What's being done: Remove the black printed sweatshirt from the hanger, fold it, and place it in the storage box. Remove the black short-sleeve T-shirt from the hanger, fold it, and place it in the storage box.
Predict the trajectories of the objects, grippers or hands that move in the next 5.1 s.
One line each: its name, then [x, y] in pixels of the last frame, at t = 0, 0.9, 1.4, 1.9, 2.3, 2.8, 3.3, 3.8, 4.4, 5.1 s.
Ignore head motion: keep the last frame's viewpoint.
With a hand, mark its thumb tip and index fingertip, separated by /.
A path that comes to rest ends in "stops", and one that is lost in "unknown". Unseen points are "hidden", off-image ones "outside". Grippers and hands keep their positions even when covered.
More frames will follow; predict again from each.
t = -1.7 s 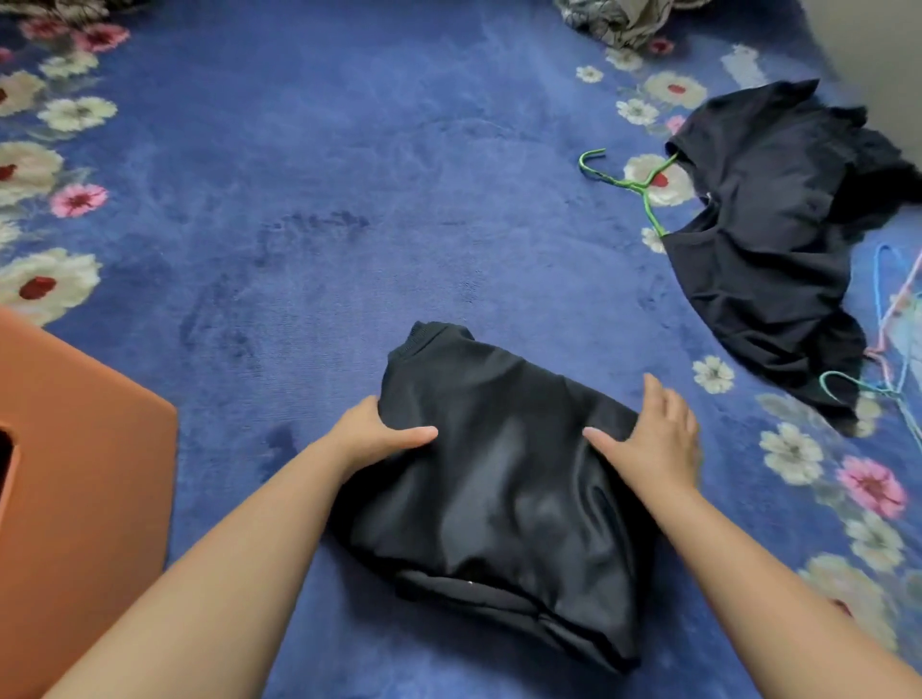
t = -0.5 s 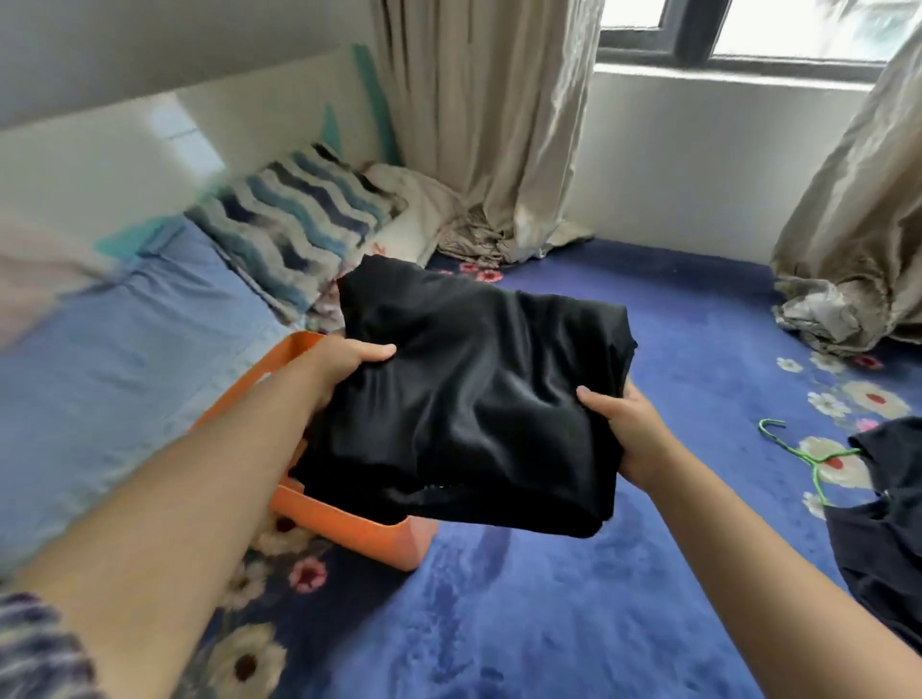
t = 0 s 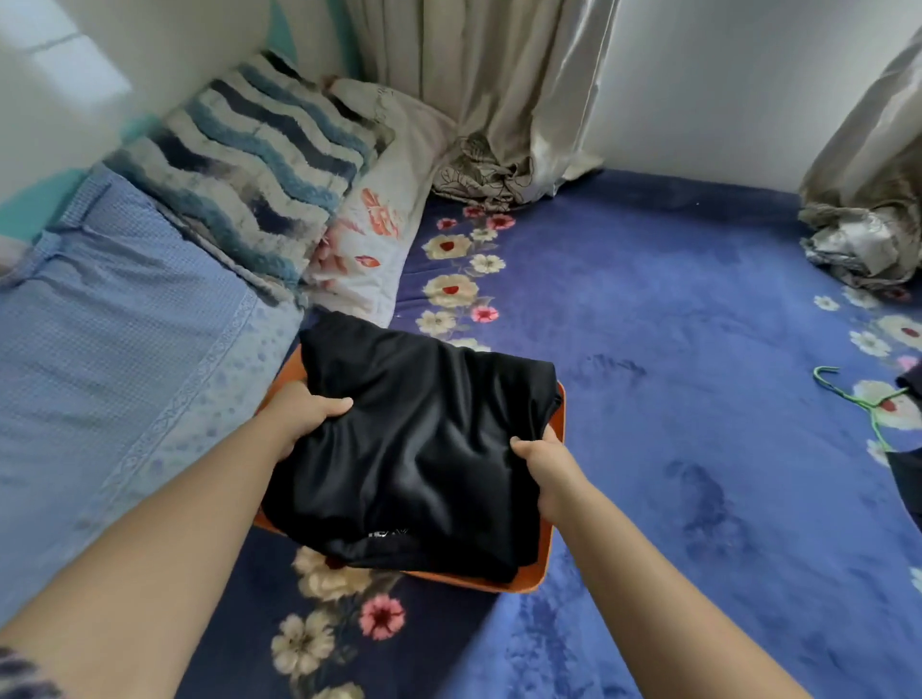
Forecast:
folded black sweatshirt: [415, 450] [421, 492] [424, 496] [430, 508] [438, 494] [438, 494] [438, 494] hidden hidden hidden
black short-sleeve T-shirt: [910, 476] [910, 476] [910, 476] [910, 476] [910, 476] [910, 476] [910, 476] [910, 476] [910, 476] outside
green wire hanger: [873, 408] [873, 408] [873, 408] [873, 408] [873, 408] [873, 408] [873, 408] [873, 408] [873, 408] outside
left hand: [354, 400]/[334, 376] [366, 457]/[349, 450] [419, 445]/[411, 414] [435, 455]/[423, 445] [418, 449]/[427, 414] [597, 405]/[601, 381] outside outside [896, 461]/[872, 442] [867, 446]/[826, 431]
right hand: [509, 439]/[514, 410] [509, 494]/[521, 486] [453, 481]/[476, 472] [464, 484]/[486, 461] [473, 479]/[481, 444] [741, 481]/[726, 456] outside outside outside outside

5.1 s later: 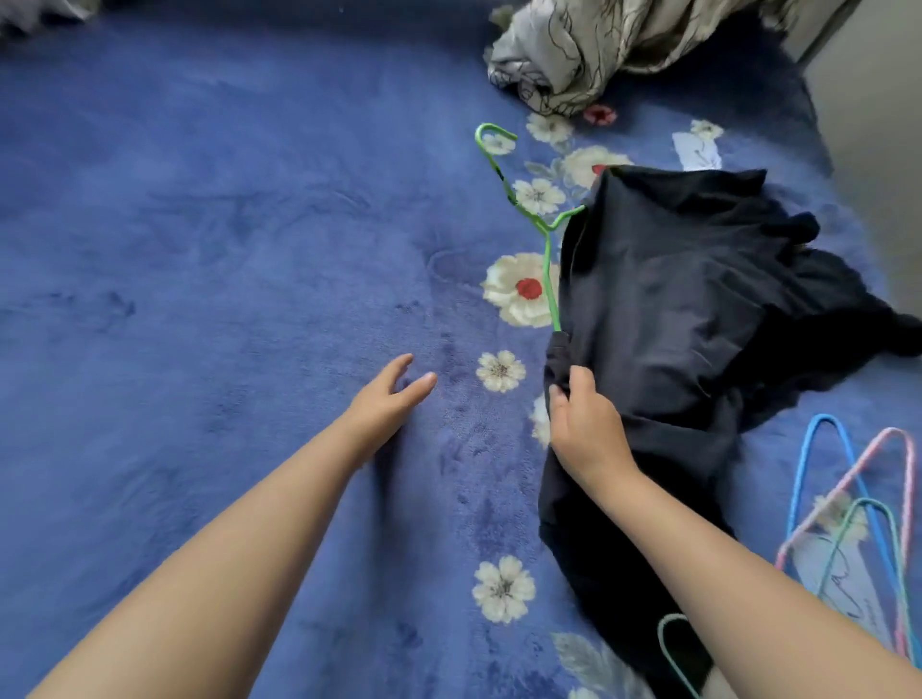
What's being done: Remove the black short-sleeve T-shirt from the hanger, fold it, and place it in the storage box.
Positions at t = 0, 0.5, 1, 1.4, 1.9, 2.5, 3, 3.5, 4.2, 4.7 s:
black short-sleeve T-shirt: [684, 360] [684, 344] hidden hidden hidden outside outside outside outside hidden
green wire hanger: [550, 233] outside hidden hidden hidden hidden [683, 329] outside stops

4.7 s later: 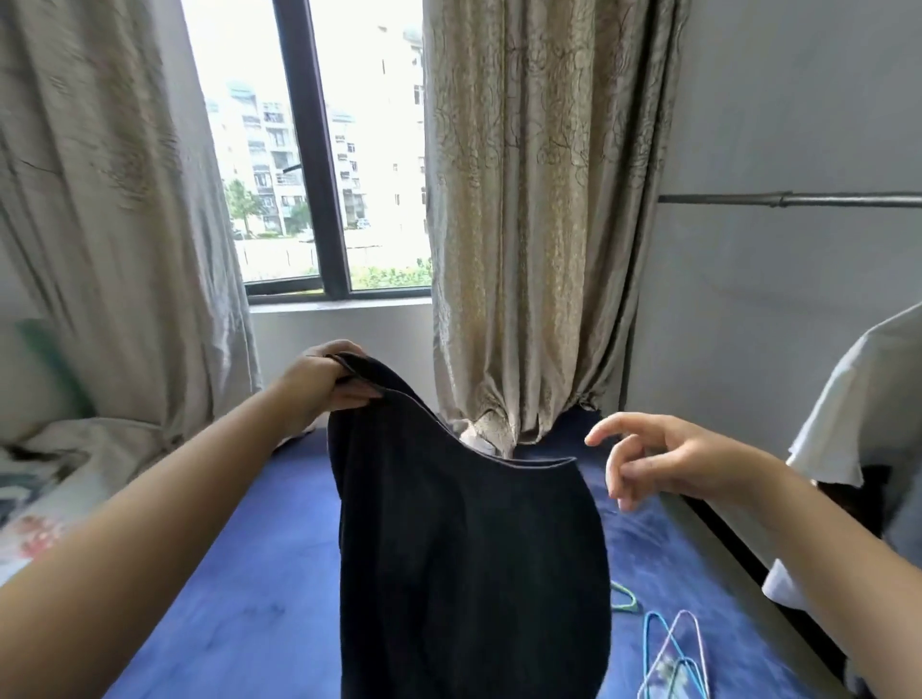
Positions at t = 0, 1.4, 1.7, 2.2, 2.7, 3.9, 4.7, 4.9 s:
black short-sleeve T-shirt: [468, 576] [471, 564] [546, 561] [482, 597] [399, 661] outside outside outside
left hand: [352, 376]/[373, 360] [430, 561]/[441, 535] [425, 527]/[427, 527] [346, 461]/[372, 428] [167, 485]/[157, 482] [97, 629]/[109, 613] [318, 632]/[310, 614] [403, 629]/[394, 607]
right hand: [607, 487]/[583, 457] [467, 361]/[456, 377] [570, 348]/[562, 351] [601, 437]/[597, 431] [518, 454]/[509, 456] [399, 612]/[399, 615] [435, 648]/[433, 632] [493, 628]/[502, 618]

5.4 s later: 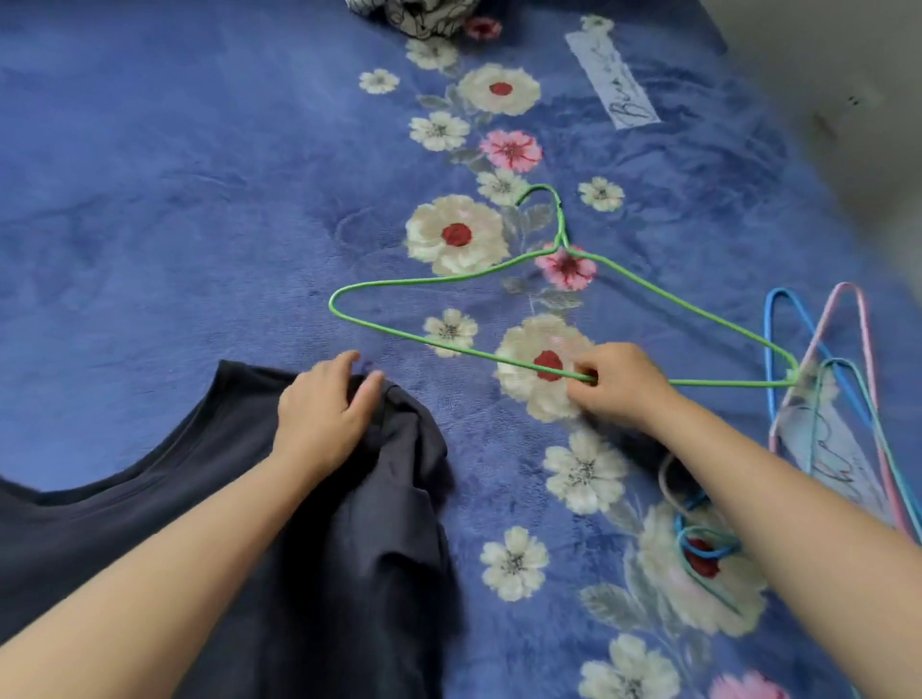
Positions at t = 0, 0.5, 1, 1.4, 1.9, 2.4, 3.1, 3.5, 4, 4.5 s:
black short-sleeve T-shirt: [245, 605] [245, 605] [245, 605] [245, 605] [245, 605] outside [190, 643] [202, 583] [128, 562] [192, 559]
green wire hanger: [565, 310] [652, 391] [794, 555] [838, 523] [762, 527] stops
left hand: [382, 360]/[354, 345] [592, 520]/[597, 481] [627, 602]/[612, 592] [470, 642]/[479, 607] outside/[96, 690] outside outside outside outside outside
right hand: [561, 376]/[592, 386] [823, 434]/[826, 446] [838, 681]/[835, 616] outside/[907, 682] [439, 661]/[454, 656] [386, 571]/[439, 546] [331, 336]/[353, 335] [333, 342]/[354, 337] [320, 223]/[340, 216] [335, 374]/[385, 328]

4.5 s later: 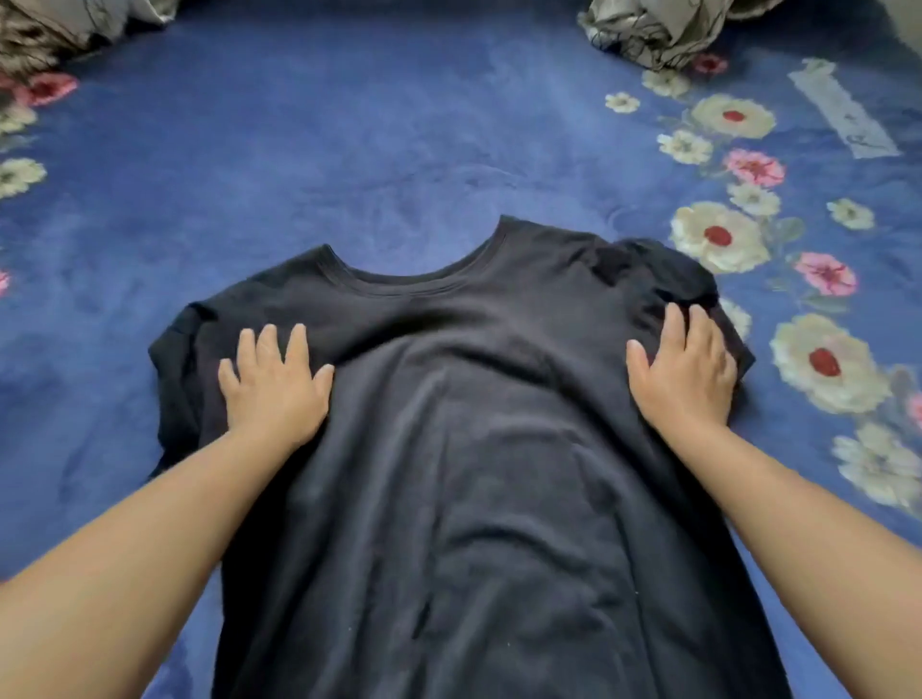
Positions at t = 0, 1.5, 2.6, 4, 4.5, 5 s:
black short-sleeve T-shirt: [468, 490] outside [511, 529] [494, 547] [518, 564] [472, 568]
left hand: [324, 360]/[292, 318] outside [509, 412]/[487, 359] [501, 416]/[480, 372] [354, 435]/[330, 422] [172, 551]/[173, 596]
right hand: [632, 340]/[676, 305] outside [745, 339]/[726, 335] [856, 489]/[888, 517] [868, 332]/[873, 343] [616, 585]/[582, 491]

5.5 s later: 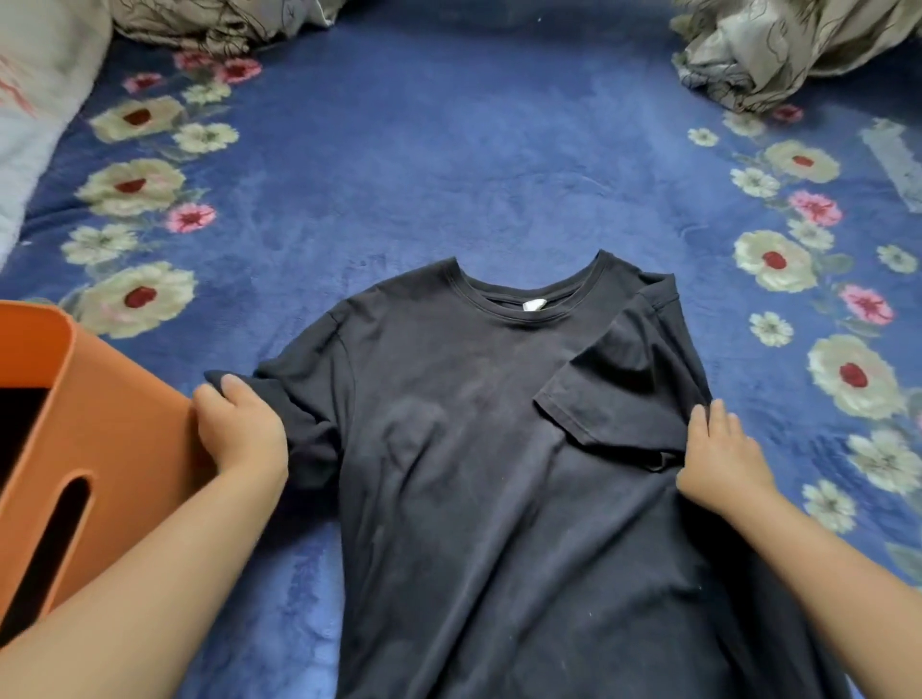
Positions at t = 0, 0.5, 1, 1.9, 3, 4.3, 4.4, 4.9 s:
black short-sleeve T-shirt: [533, 504] [564, 497] [547, 494] [532, 498] [536, 493] [540, 513] stops
left hand: [212, 381]/[230, 396] [580, 364]/[585, 353] [443, 378]/[439, 363] [478, 380]/[448, 353] [514, 344]/[504, 334] [644, 430]/[635, 448] [649, 434]/[650, 440] [617, 490]/[617, 490]
right hand: [686, 457]/[704, 396] [696, 457]/[678, 416] [670, 364]/[653, 338] [589, 410]/[608, 354] [656, 443]/[675, 461] [732, 491]/[712, 442] [729, 486]/[708, 443] [770, 507]/[720, 455]

